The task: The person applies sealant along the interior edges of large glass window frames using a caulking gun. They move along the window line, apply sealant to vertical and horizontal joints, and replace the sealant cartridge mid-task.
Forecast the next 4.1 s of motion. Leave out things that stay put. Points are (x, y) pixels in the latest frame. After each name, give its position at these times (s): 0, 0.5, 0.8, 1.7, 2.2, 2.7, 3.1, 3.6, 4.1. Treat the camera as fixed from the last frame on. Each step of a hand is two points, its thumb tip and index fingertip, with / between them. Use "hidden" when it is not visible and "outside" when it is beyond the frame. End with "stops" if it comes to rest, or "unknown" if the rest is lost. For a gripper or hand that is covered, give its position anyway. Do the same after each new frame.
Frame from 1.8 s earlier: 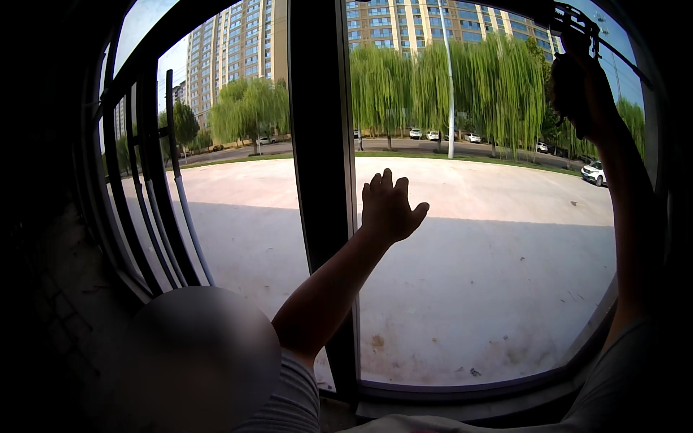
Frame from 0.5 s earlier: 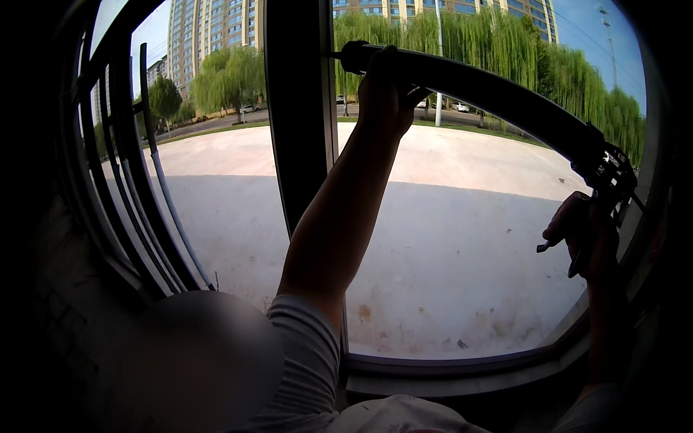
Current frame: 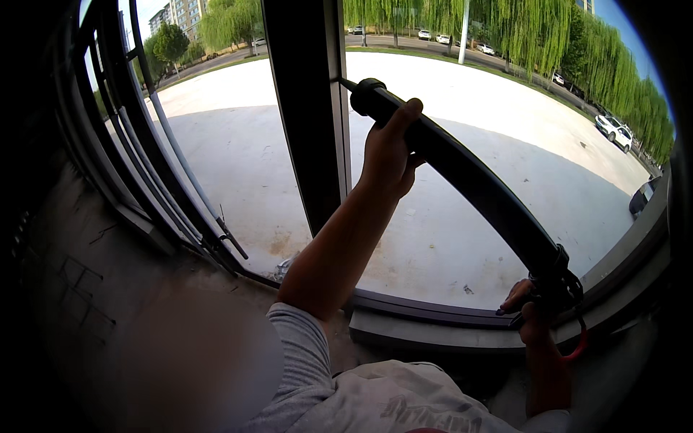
black caulking gun: (482, 189) (452, 283) (435, 299) (400, 336) (387, 350) (386, 350) (393, 340) (394, 365) (424, 360)
black nozzle cap: (365, 95) (384, 197) (380, 221) (371, 277) (366, 301) (369, 305) (376, 298) (351, 338) (349, 299)
left hand: (413, 106)/(418, 118) (423, 215)/(420, 220) (419, 241)/(420, 247) (390, 294)/(390, 296) (376, 311)/(377, 316) (372, 314)/(374, 320) (370, 303)/(377, 311) (358, 342)/(364, 350) (363, 307)/(376, 320)
right hand: (527, 304)/(513, 301) (476, 364)/(473, 363) (460, 386)/(459, 379) (416, 390)/(418, 386) (400, 391)/(406, 392) (400, 395)/(406, 381) (418, 374)/(415, 361) (418, 390)/(423, 391) (452, 411)/(451, 404)

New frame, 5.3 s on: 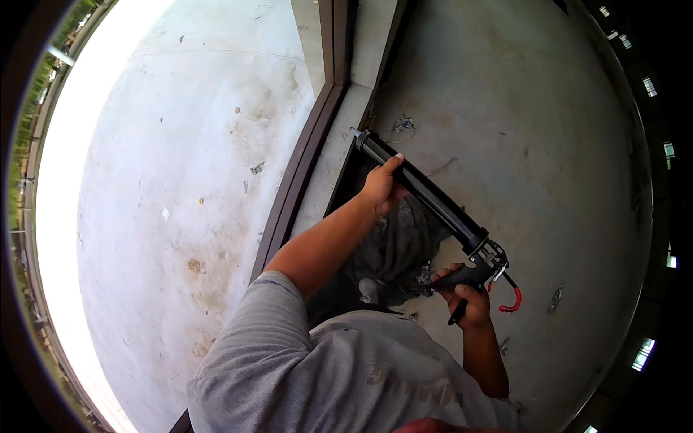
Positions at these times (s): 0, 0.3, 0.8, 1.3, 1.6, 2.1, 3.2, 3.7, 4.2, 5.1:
black caulking gun: (439, 204) (451, 208) (445, 201) (440, 199) (430, 201) (380, 238) (364, 269) (360, 288) (355, 302) (357, 293)
black nozzle cap: (364, 140) (379, 153) (375, 159) (356, 172) (346, 176) (313, 212) (300, 254) (292, 276) (287, 292) (285, 295)
left hand: (401, 158)/(407, 166) (412, 154)/(417, 159) (398, 143)/(409, 150) (390, 148)/(400, 149) (380, 159)/(387, 161) (339, 205)/(344, 208) (318, 257)/(324, 261) (310, 280)/(317, 283) (303, 296)/(311, 296) (298, 295)/(311, 291)
right hand: (462, 294)/(456, 270) (462, 283)/(456, 264) (451, 267)/(443, 255) (456, 255)/(441, 251) (450, 255)/(437, 256) (402, 285)/(394, 287) (398, 297)/(405, 307) (399, 316)/(407, 323) (398, 331)/(405, 336) (410, 264)/(396, 257)

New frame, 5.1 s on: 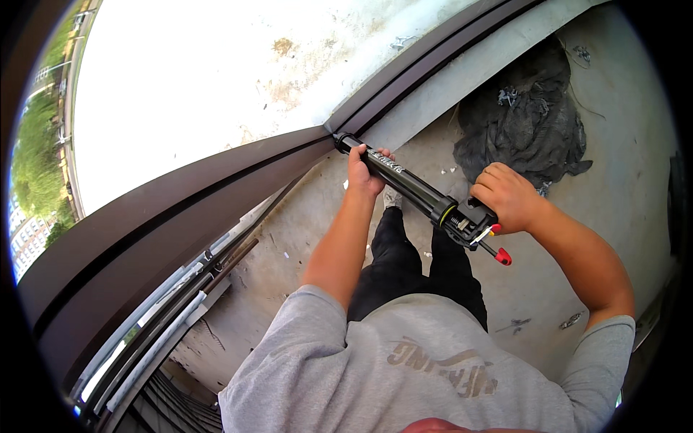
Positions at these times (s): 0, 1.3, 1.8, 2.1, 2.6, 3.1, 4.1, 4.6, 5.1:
black caulking gun: (417, 192) (554, 170) (504, 298) (510, 335) (453, 348) (391, 396) (255, 356) (263, 366) (267, 364)
black nozzle cap: (342, 142) (548, 49) (471, 180) (459, 254) (448, 330) (404, 414) (238, 360) stops
left hand: (363, 145)/(380, 149) (553, 73)/(553, 89) (499, 201)/(502, 217) (502, 249)/(507, 258) (450, 415)/(467, 403) (386, 385)/(381, 375) (269, 356)/(258, 346) (276, 365)/(268, 354) (275, 370)/(269, 362)
right hand: (488, 216)/(481, 198) (538, 289)/(560, 237) (477, 375)/(482, 370) (494, 387)/(494, 375) (473, 336)/(472, 328) (375, 411)/(403, 409) (236, 365)/(231, 355) (233, 367)/(236, 362) (230, 362)/(234, 359)

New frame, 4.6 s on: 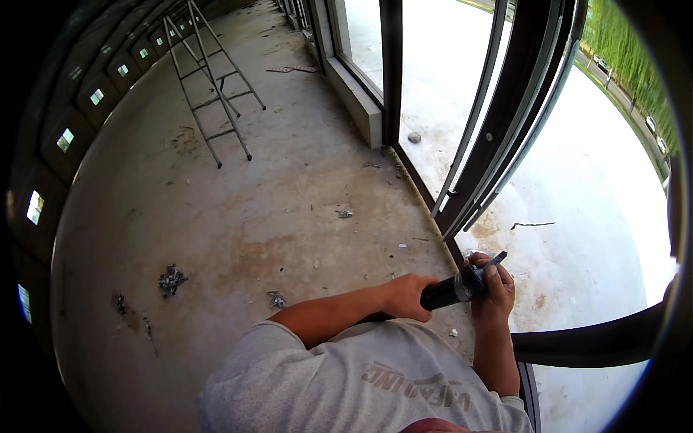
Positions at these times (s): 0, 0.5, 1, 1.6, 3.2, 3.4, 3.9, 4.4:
black caulking gun: (439, 294) (392, 259) (321, 232) (363, 259) (377, 245) (386, 244) (397, 226) (356, 202)
black nozzle cap: (476, 276) (444, 233) (402, 237) (408, 259) (417, 200) (423, 203) (392, 185) hidden
crumpled empty sealant wrapper: hidden (422, 248) (387, 228) (368, 237) (377, 173) (393, 175) (422, 186) (432, 189)
left hand: (429, 315)/(436, 294) (385, 277)/(389, 257) (348, 240)/(348, 219) (371, 276)/(387, 244) (412, 238)/(408, 190) (416, 239)/(415, 194) (411, 232)/(409, 210) (366, 209)/(365, 195)
right hand: (492, 271)/(480, 264) (463, 224)/(448, 221) (413, 231)/(402, 227) (408, 254)/(411, 250) (430, 270)/(437, 273) (431, 269)/(442, 267) (415, 204)/(425, 176) (424, 194)/(423, 194)

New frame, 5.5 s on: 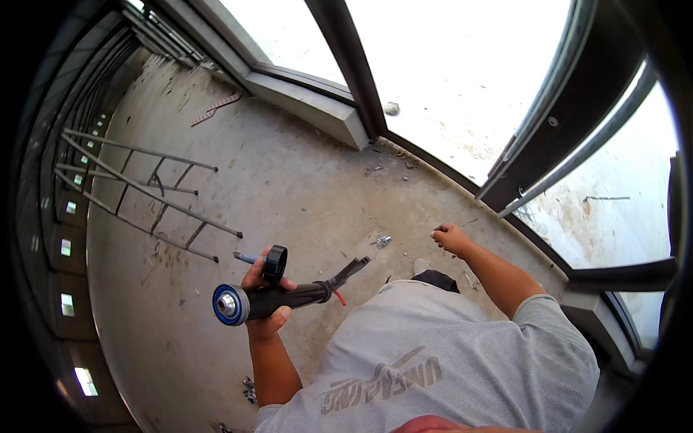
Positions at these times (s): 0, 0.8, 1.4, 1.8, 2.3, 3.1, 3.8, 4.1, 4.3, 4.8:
black caulking gun: (284, 298) (212, 231) (202, 127) (220, 110) (202, 70) (176, 71) (179, 56) (186, 75) (175, 58) (173, 67)
black nozzle cap: (272, 263) (184, 191) (170, 166) (184, 168) (171, 135) (164, 107) (160, 111) (162, 118) (162, 117) (162, 109)
left hand: (287, 310)/(257, 259) (188, 221)/(178, 189) (175, 167)/(171, 171) (184, 166)/(184, 172) (171, 134)/(171, 138) (173, 104)/(162, 108) (166, 108)/(159, 112) (167, 114)/(161, 121) (166, 112)/(162, 120) (165, 105)/(163, 112)
right hand: (428, 236)/(429, 236) (252, 230)/(269, 240) (214, 132)/(219, 145) (225, 122)/(226, 131) (206, 93)/(205, 100) (177, 92)/(176, 98) (178, 73)/(178, 80) (192, 81)/(193, 85) (181, 70)/(181, 74) (176, 76)/(176, 81)

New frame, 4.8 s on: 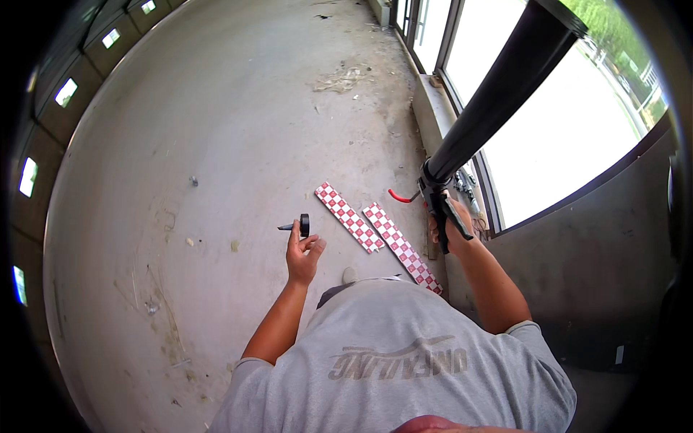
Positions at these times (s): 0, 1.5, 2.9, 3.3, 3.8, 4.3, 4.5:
black caulking gun: (471, 130) (463, 62) (378, 71) (382, 74) (387, 73) (380, 111) (380, 119)
black nozzle cap: (302, 225) (384, 118) (387, 71) (387, 79) (396, 83) (381, 105) (377, 112)
silver sealant sausage pack: hidden hidden (473, 184) (465, 192) (463, 190) (470, 115) (469, 71)
left hand: (325, 242)/(299, 221) (404, 124)/(380, 121) (389, 81)/(380, 67) (391, 85)/(380, 74) (398, 90)/(390, 78) (377, 114)/(383, 102) (371, 120)/(379, 110)
right hand: (445, 192)/(428, 209) (448, 96)/(438, 113) (443, 174)/(446, 179) (463, 211)/(472, 210) (461, 210)/(469, 214) (456, 128)/(457, 134) (469, 84)/(467, 86)

